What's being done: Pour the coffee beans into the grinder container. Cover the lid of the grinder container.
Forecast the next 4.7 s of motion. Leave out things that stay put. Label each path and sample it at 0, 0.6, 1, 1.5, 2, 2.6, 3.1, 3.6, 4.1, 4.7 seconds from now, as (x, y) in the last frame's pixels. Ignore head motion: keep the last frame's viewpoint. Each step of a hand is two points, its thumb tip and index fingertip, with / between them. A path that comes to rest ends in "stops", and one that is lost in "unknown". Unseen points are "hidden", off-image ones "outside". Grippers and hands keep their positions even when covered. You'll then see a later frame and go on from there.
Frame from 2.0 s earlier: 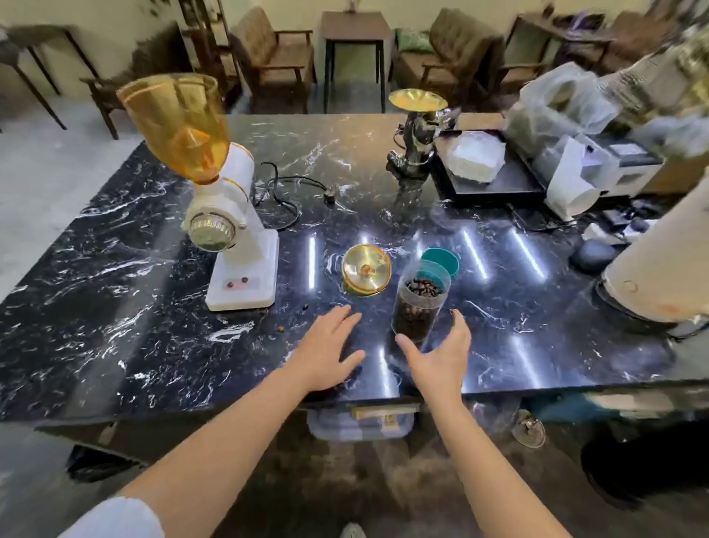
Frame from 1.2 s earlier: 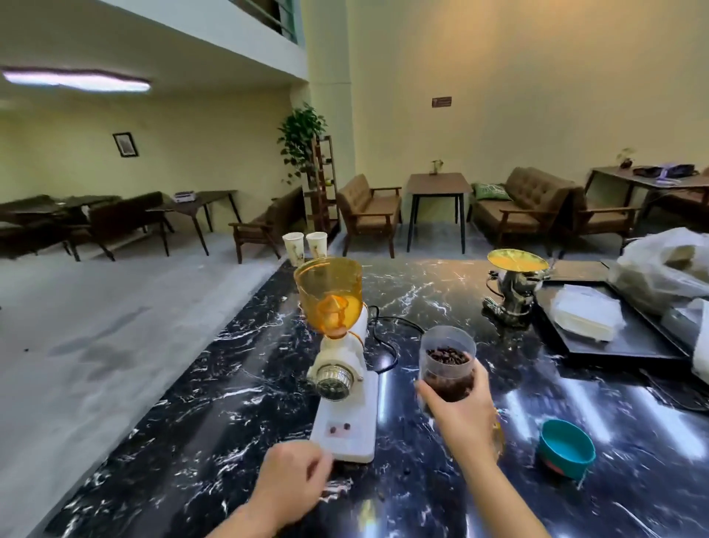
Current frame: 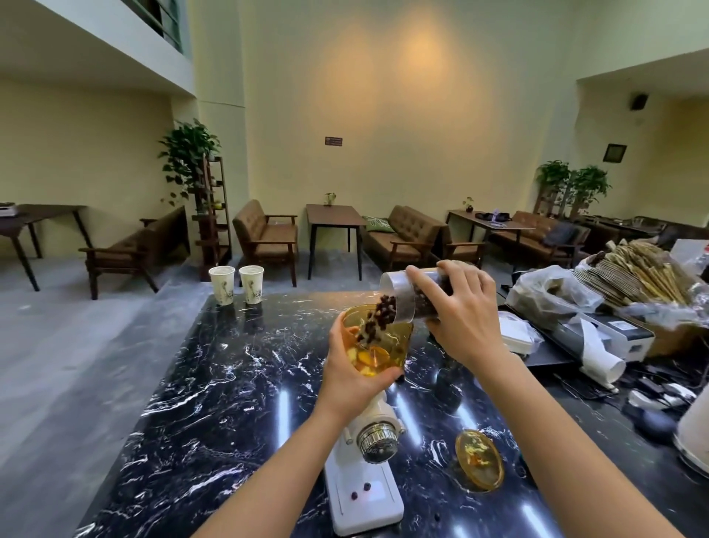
clear plastic cup: (414, 294) (413, 291) (415, 290) (419, 296) (505, 397) (615, 497) (612, 482) stops
amber grinder lid: (479, 459) (479, 459) (479, 459) (479, 459) (479, 459) (479, 459) (479, 459) (462, 429) (375, 309) (376, 320)
batch of coffee beans: (404, 304) (379, 329) (376, 336) (371, 354) stops
left hand: (404, 373)/(350, 314) (404, 371)/(350, 313) (402, 371)/(349, 313) (401, 371)/(348, 313) (398, 371)/(355, 321) (393, 359)/(362, 327) (395, 363)/(357, 323) (394, 366)/(350, 324) (400, 365)/(350, 321) (400, 364)/(348, 324)
right hand: (432, 314)/(417, 266) (433, 307)/(414, 265) (436, 307)/(414, 266) (423, 322)/(426, 267) (480, 408)/(509, 374) (583, 511)/(619, 476) (517, 488)/(522, 472) (468, 422)/(472, 426) (387, 320)/(384, 310) (386, 341)/(381, 332)

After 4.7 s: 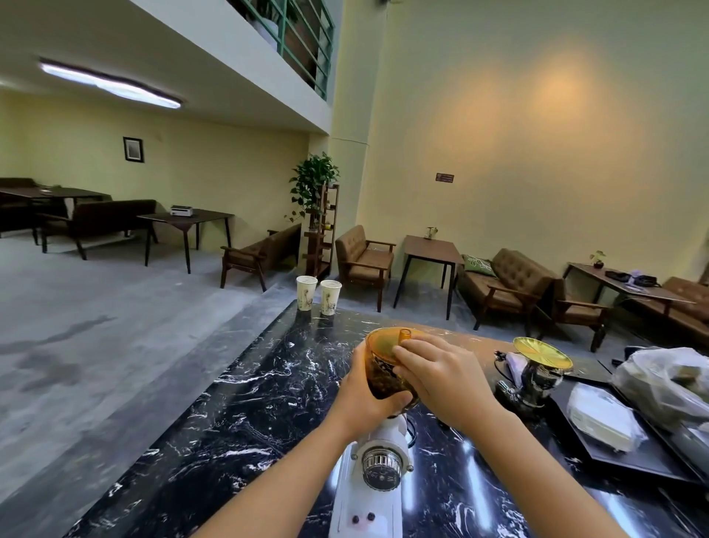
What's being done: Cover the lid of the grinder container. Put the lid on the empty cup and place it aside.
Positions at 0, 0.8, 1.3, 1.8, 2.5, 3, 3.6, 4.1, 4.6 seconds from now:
left hand: (415, 394)/(378, 343) (412, 392)/(379, 342) (408, 394)/(380, 340) (406, 402)/(367, 354) outside outside outside outside outside
right hand: (396, 363)/(398, 355) (379, 369)/(397, 356) (372, 357)/(381, 317) (382, 336)/(402, 285) outside outside/(660, 523) (674, 531)/(628, 512) (666, 522)/(625, 509) outside/(675, 510)

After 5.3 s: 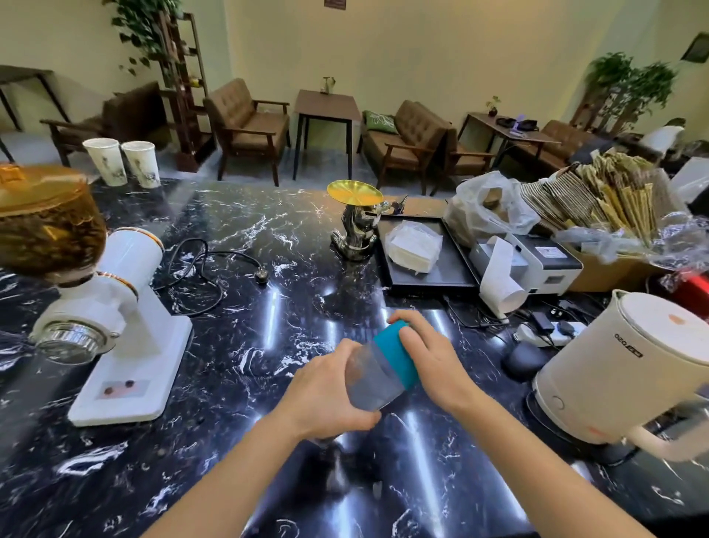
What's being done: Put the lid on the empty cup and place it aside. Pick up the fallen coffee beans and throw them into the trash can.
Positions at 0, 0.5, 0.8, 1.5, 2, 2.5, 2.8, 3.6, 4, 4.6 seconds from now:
clear plastic cup: (368, 383) (370, 392) (372, 405) (502, 334) (527, 308) hidden hidden hidden (384, 325) (384, 325)
teal cup lid: (400, 352) (400, 363) (384, 383) (508, 301) (532, 288) hidden hidden (391, 296) stops
left hand: (378, 413)/(365, 360) (391, 413)/(372, 353) (394, 426)/(372, 370) (455, 352)/(431, 328) (434, 372)/(416, 339) (354, 425)/(350, 423) (172, 497)/(168, 505) (123, 377)/(129, 360) (106, 383)/(127, 376) (21, 422)/(54, 404)
right hand: (398, 329)/(381, 324) (395, 337)/(381, 327) (380, 360)/(370, 351) (457, 360)/(482, 320) (480, 325)/(516, 302) (402, 369)/(403, 360) (233, 429)/(235, 412) (162, 450)/(149, 463) (162, 452)/(137, 456) (137, 442)/(171, 425)

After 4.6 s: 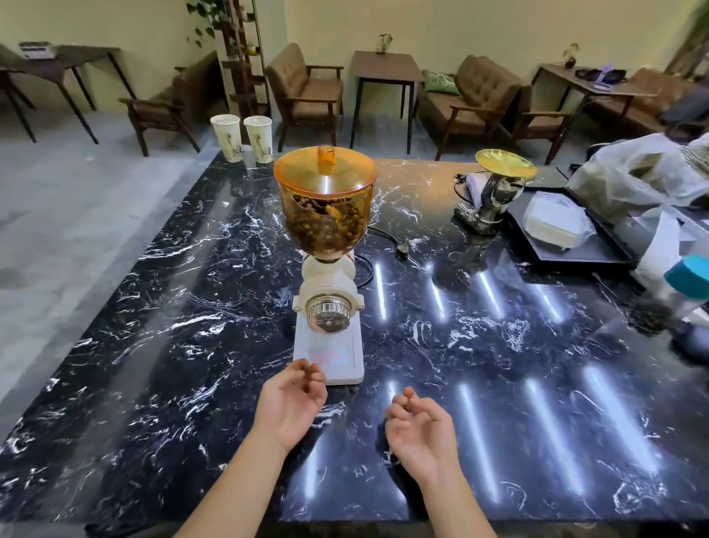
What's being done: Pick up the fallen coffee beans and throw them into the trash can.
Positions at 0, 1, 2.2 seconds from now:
left hand: (313, 383)/(309, 368) (62, 454)/(42, 484) (65, 511)/(72, 509)
right hand: (407, 407)/(405, 391) (145, 435)/(158, 439) (108, 494)/(109, 496)

